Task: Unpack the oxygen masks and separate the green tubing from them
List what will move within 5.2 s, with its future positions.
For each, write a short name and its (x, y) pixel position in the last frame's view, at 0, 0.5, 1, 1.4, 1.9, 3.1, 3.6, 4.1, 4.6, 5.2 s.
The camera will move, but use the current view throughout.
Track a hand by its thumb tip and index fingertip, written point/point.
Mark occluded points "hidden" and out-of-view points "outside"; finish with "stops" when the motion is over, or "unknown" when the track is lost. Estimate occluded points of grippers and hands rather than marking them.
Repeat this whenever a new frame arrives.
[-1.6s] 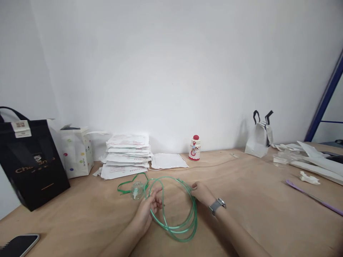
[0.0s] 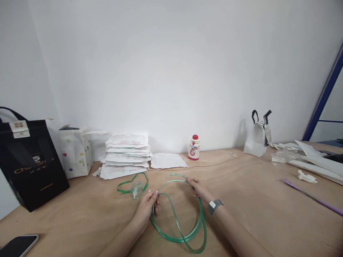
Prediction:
green oxygen tubing: (178, 216) (180, 217) (173, 223) (176, 219) (178, 220) (169, 186) (172, 187) (170, 183) (165, 190) (170, 172)
left hand: (159, 190)/(161, 197) (161, 190)/(161, 198) (167, 196)/(169, 205) (158, 187)/(160, 194) (163, 194)/(164, 192) (137, 149)/(138, 156) (139, 150)/(139, 158) (133, 152)/(132, 160) (150, 165)/(146, 173) (135, 146)/(139, 152)
right hand: (184, 177)/(188, 184) (183, 178)/(186, 183) (167, 198)/(170, 198) (188, 173)/(191, 176) (179, 247)/(181, 245) (188, 147)/(187, 142) (177, 197)/(175, 193) (175, 184)/(175, 181) (176, 150)/(170, 150) (198, 141)/(197, 142)

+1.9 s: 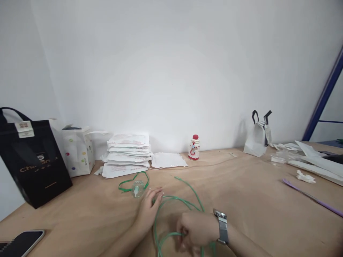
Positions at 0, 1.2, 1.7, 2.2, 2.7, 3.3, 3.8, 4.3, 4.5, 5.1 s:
green oxygen tubing: (178, 218) (169, 185) (172, 186) (170, 182) (165, 189) (170, 172) (153, 181) (169, 178) (169, 170) (158, 192)
left hand: (163, 193)/(164, 191) (139, 149)/(139, 156) (141, 150)/(140, 158) (135, 152)/(133, 160) (151, 164)/(147, 173) (137, 146)/(140, 152) (135, 143)/(140, 145) (144, 155)/(149, 161) (146, 156)/(151, 164) (150, 157)/(150, 167)
right hand: (179, 244)/(180, 241) (188, 147)/(187, 143) (177, 196)/(175, 192) (175, 183)/(175, 181) (176, 151)/(170, 150) (197, 141)/(197, 143) (173, 147)/(168, 138) (190, 135)/(185, 143) (212, 125)/(204, 135) (182, 144)/(175, 144)

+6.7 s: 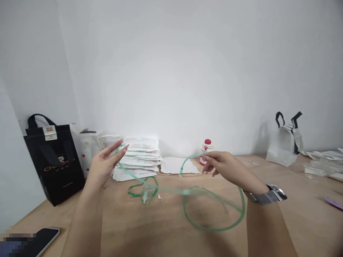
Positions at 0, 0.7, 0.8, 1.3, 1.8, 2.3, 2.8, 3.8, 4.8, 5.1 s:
green oxygen tubing: (196, 193) (178, 211) (178, 211) (175, 208) (174, 212) (175, 211) (176, 208) (163, 175) (169, 178) (177, 199)
left hand: (125, 148)/(119, 139) (163, 158)/(167, 167) (164, 158)/(166, 170) (152, 157)/(159, 165) (164, 162)/(163, 175) (161, 163)/(168, 171) (158, 159)/(166, 168) (103, 146)/(102, 154) (116, 148)/(118, 156) (129, 155)/(128, 168)
right hand: (202, 152)/(201, 161) (178, 162)/(181, 168) (177, 162)/(180, 166) (183, 157)/(175, 153) (175, 162)/(168, 153) (180, 158)/(181, 142) (187, 151)/(185, 137) (207, 144)/(210, 133) (200, 153)/(192, 143) (205, 167)/(200, 159)

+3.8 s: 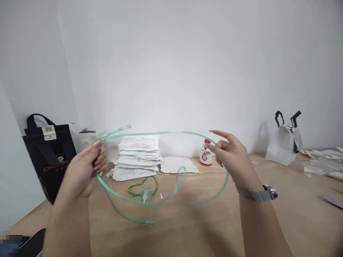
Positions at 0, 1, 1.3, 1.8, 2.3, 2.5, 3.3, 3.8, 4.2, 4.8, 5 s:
green oxygen tubing: (163, 175) (170, 177) (177, 198) (167, 191) (182, 198) (188, 202) (165, 197) (158, 186) (153, 188) (108, 140) (119, 141)
left hand: (103, 145)/(102, 154) (116, 148)/(118, 156) (129, 154)/(128, 167) (146, 150)/(148, 156) (166, 153)/(166, 158) (157, 148)/(156, 160) (161, 157)/(158, 173) (150, 154)/(149, 169) (150, 154)/(147, 169) (73, 149)/(89, 159) (85, 148)/(92, 158)
right hand: (207, 143)/(210, 132) (200, 152)/(193, 142) (205, 166)/(200, 159) (188, 151)/(178, 151) (166, 155)/(168, 157) (165, 158)/(165, 154) (174, 156)/(169, 155) (198, 138)/(195, 154) (174, 169)/(170, 145) (159, 165)/(151, 189) (150, 167)/(134, 178)

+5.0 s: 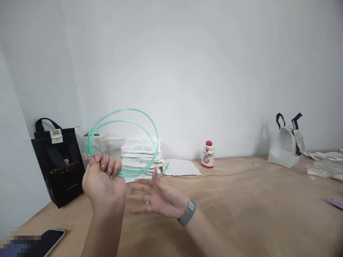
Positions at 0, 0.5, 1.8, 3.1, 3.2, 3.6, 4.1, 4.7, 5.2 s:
green oxygen tubing: (124, 144) (142, 155) (156, 176) (175, 240) (176, 240) (174, 241) (166, 247) (166, 247) (163, 248)
clear oxygen mask with green strap: (148, 196) (148, 196) (148, 196) (151, 197) (150, 200) (145, 211) (153, 222) (158, 225) (158, 228)
left hand: (93, 150)/(101, 160) (118, 147)/(123, 150) (143, 152)/(146, 144) (155, 208)/(154, 187) unknown
right hand: (154, 169)/(139, 180) (175, 157)/(168, 155) (174, 155)/(181, 167) (174, 211)/(181, 219) (175, 212)/(181, 220) (172, 216)/(178, 228) (168, 226)/(171, 240) (171, 221)/(175, 232) (174, 224)/(175, 234)

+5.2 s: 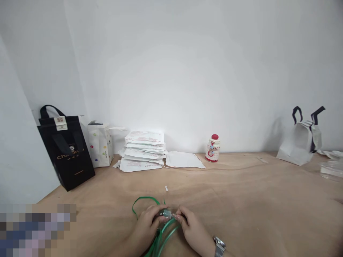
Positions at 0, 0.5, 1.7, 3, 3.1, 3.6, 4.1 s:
green oxygen tubing: (165, 234) (166, 235) (192, 229) (195, 226) (197, 229) (190, 218) hidden
clear oxygen mask with green strap: (161, 215) (162, 215) (169, 220) hidden hidden (183, 186) hidden
white plastic packaging pouch: (184, 160) (184, 160) (184, 160) (162, 198) (159, 198) (139, 202) (135, 211)
left hand: (163, 216)/(169, 208) (165, 216)/(170, 207) (156, 175)/(154, 169) (148, 212)/(143, 199) (167, 228)/(166, 194) (154, 211)/(154, 208) (162, 214)/(155, 193)
right hand: (177, 213)/(177, 222) (177, 212)/(178, 221) (184, 212)/(189, 216) (189, 194)/(191, 199) (187, 198)/(190, 203) (187, 192)/(191, 195) unknown

